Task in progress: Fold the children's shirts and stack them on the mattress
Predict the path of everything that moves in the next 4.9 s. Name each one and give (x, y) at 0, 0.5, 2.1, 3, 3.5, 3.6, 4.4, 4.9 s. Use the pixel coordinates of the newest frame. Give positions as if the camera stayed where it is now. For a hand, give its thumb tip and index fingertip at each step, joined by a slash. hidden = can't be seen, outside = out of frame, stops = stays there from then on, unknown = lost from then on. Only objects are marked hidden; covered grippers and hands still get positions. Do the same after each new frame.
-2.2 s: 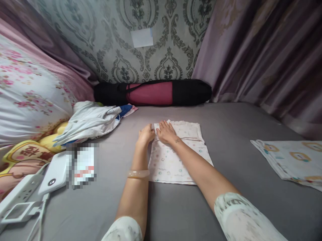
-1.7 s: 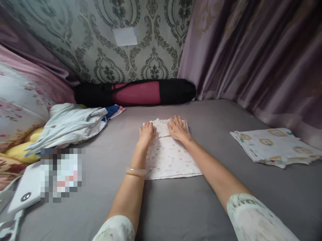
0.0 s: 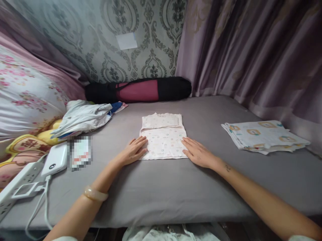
pale pink patterned child's shirt: (163, 136) (163, 136) (163, 136) (163, 135) (164, 134) (164, 132) (165, 128) (165, 128)
left hand: (146, 148)/(149, 141) (153, 129)/(151, 123) unknown
right hand: (185, 150)/(180, 143) (170, 130)/(171, 123) (191, 151)/(188, 154) (197, 148)/(187, 148) (191, 135)/(187, 136) (188, 129)/(186, 129) (182, 118)/(184, 120) (183, 119)/(185, 121)

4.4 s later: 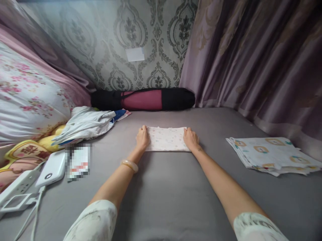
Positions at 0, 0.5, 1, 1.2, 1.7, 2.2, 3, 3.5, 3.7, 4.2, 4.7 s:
left hand: (147, 131)/(147, 130) (146, 131)/(146, 131) (151, 131)/(149, 129) (163, 137)/(161, 130) (165, 138)/(162, 131) (165, 138)/(161, 131) (155, 136)/(150, 131) (153, 135)/(147, 131) (154, 133)/(149, 128) (155, 135)/(152, 131) (153, 132)/(151, 130)
right hand: (185, 130)/(186, 132) (186, 131)/(187, 133) (182, 130)/(184, 129) (167, 137)/(165, 130) (167, 139)/(164, 132) (168, 138)/(167, 131) (174, 135)/(179, 130) (176, 135)/(181, 130) (173, 135)/(177, 129) (170, 136)/(173, 130) (163, 137)/(165, 131)

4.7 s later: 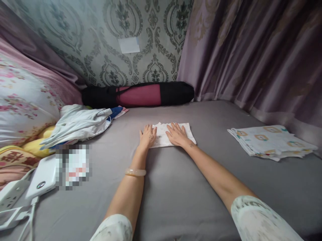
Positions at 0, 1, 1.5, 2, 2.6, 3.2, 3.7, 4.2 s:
left hand: (155, 127)/(152, 125) (134, 123)/(140, 124) (132, 123)/(138, 123) (159, 128)/(160, 122) (162, 132)/(162, 126) (159, 131)/(158, 127) (157, 131)/(155, 127) unknown
right hand: (166, 132)/(167, 126) (150, 133)/(151, 127) (140, 135)/(142, 129) (162, 130)/(161, 123) (170, 131)/(169, 124) (174, 129)/(175, 123) (181, 125)/(180, 123) (182, 124)/(178, 123)

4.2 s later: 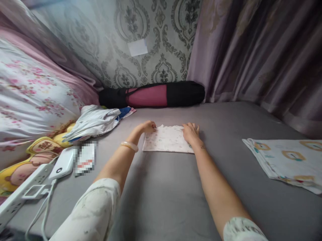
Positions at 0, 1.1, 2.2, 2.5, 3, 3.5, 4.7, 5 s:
pale pink patterned child's shirt: (169, 139) (168, 126) (169, 137) stops
right hand: (185, 129)/(182, 128) (189, 117)/(186, 115) (170, 133)/(170, 127) (170, 134)/(170, 127) (170, 134)/(169, 128) (171, 134)/(170, 128) (180, 130)/(183, 126) (173, 133)/(176, 128)

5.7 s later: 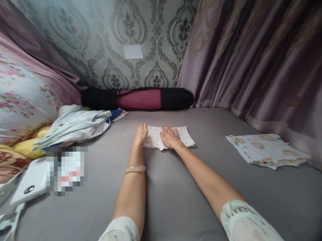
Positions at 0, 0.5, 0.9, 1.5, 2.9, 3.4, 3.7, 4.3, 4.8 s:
left hand: (145, 124)/(149, 127) (143, 123)/(147, 126) (141, 123)/(145, 125) (147, 123)/(146, 122) (161, 131)/(155, 128) (155, 129)/(150, 128) (149, 133)/(146, 137) (152, 134)/(147, 133) (161, 126)/(155, 127)
right hand: (161, 132)/(163, 127) (153, 132)/(155, 127) (149, 133)/(151, 128) (151, 130)/(152, 124) (177, 132)/(180, 127) (187, 126)/(185, 129) (189, 134)/(190, 135) (185, 134)/(186, 133) (190, 135)/(189, 135)

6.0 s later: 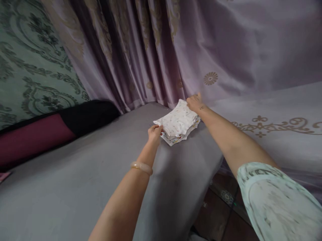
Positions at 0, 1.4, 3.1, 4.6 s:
left hand: (163, 126)/(162, 126) (170, 137)/(171, 141) (69, 180)/(62, 180) outside
right hand: (189, 103)/(188, 104) (173, 118)/(175, 114) (133, 144)/(134, 139) (60, 206)/(66, 190)

